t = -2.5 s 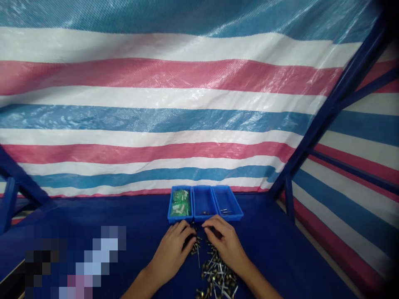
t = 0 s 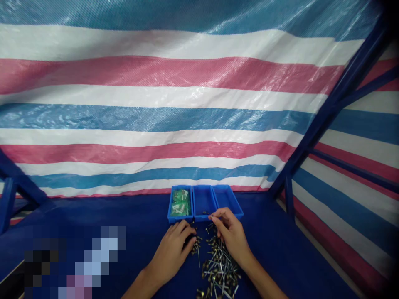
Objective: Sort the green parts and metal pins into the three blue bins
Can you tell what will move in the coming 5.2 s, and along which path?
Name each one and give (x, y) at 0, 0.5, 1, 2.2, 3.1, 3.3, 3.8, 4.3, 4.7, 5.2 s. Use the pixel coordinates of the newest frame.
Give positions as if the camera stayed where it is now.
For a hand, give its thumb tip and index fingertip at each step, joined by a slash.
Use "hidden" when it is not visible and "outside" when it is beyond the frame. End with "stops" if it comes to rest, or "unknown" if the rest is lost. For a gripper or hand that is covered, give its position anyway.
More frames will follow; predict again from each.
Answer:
right hand: (215, 216)/(214, 218) (213, 218)/(211, 217) (218, 214)/(213, 218) (217, 216)/(210, 213) (217, 218)/(211, 207) (214, 221)/(209, 206) (213, 223)/(207, 207) (201, 247)/(197, 232) (201, 250)/(200, 242) (204, 244)/(200, 242)

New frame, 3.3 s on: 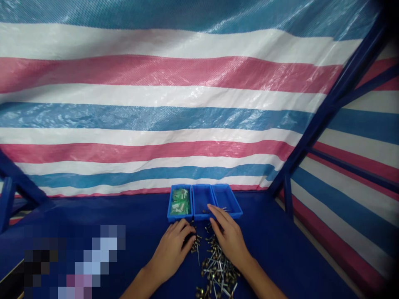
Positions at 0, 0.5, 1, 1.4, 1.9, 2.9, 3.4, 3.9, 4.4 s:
metal pin with round head: hidden hidden hidden hidden (199, 239) (206, 222) (208, 222) (210, 224) (212, 220)
right hand: (213, 220)/(208, 205) (213, 221)/(206, 206) (200, 246)/(196, 231) (200, 249)/(200, 241) (203, 243)/(200, 241) (212, 223)/(204, 221) (210, 222)/(208, 222) (211, 220)/(214, 232) (212, 219)/(220, 235)

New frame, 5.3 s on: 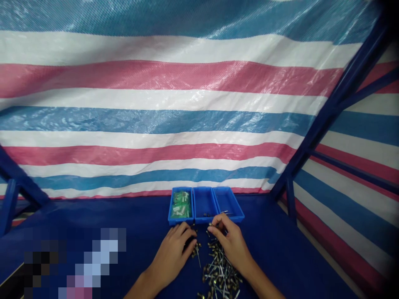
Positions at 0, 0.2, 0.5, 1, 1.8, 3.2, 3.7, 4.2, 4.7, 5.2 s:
metal pin with round head: hidden hidden hidden hidden hidden hidden hidden hidden (200, 241) (202, 230)
right hand: (210, 226)/(213, 229) (209, 227)/(212, 228) (209, 227)/(213, 230) (208, 229)/(210, 231) (212, 222)/(212, 233) (212, 222)/(211, 228) (203, 241)/(203, 241) (201, 250)/(198, 243) (203, 242)/(202, 244) (209, 233)/(201, 233)

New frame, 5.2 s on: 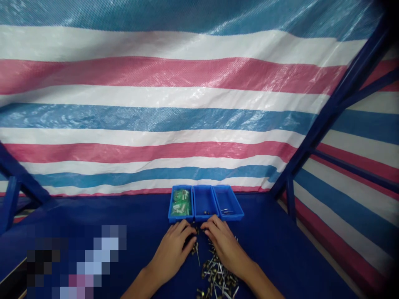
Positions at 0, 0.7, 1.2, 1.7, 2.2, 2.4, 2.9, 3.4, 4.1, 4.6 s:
metal pin with round head: (202, 228) (206, 222) (215, 224) (217, 222) (215, 218) (215, 218) (215, 217) (216, 216) (219, 211) (213, 211)
right hand: (208, 231)/(200, 231) (210, 221)/(208, 222) (216, 215)/(215, 226) (219, 214)/(216, 224) (217, 215)/(215, 218) (216, 215)/(214, 217) (217, 216)/(213, 216) (217, 215)/(215, 215) (220, 213)/(220, 211) (217, 218)/(212, 207)

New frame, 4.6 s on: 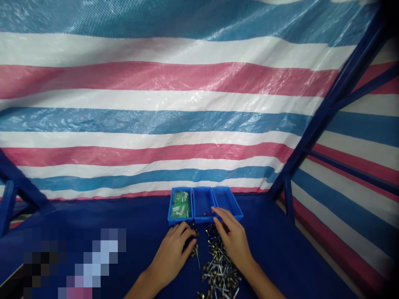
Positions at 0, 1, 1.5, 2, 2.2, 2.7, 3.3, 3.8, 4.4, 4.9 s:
metal pin with round head: (213, 213) (210, 214) (206, 217) stops
metal pin with round head: hidden hidden hidden hidden hidden hidden (204, 233) (207, 225) stops
right hand: (217, 219)/(212, 209) (215, 224)/(208, 211) (210, 230)/(204, 223) (202, 248)/(200, 240) (205, 242)/(202, 242) (207, 239)/(205, 238) (206, 235)/(206, 237) (211, 228)/(204, 226) (213, 223)/(207, 226) (211, 223)/(208, 225)

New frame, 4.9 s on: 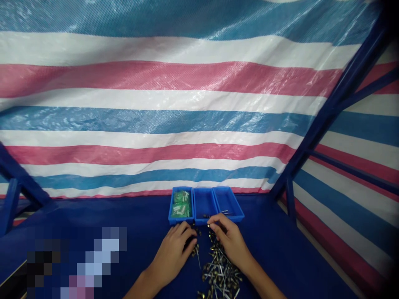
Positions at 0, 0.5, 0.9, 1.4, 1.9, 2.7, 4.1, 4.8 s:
metal pin with round head: (209, 225) (209, 222) (212, 221) (215, 219) (215, 218) (218, 221) (215, 225) (215, 223)
right hand: (211, 223)/(208, 225) (211, 222)/(209, 219) (214, 219)/(211, 221) (217, 215)/(213, 218) (216, 216)/(215, 215) (218, 218)/(216, 219) (217, 219)/(212, 219) (216, 219)/(213, 218)

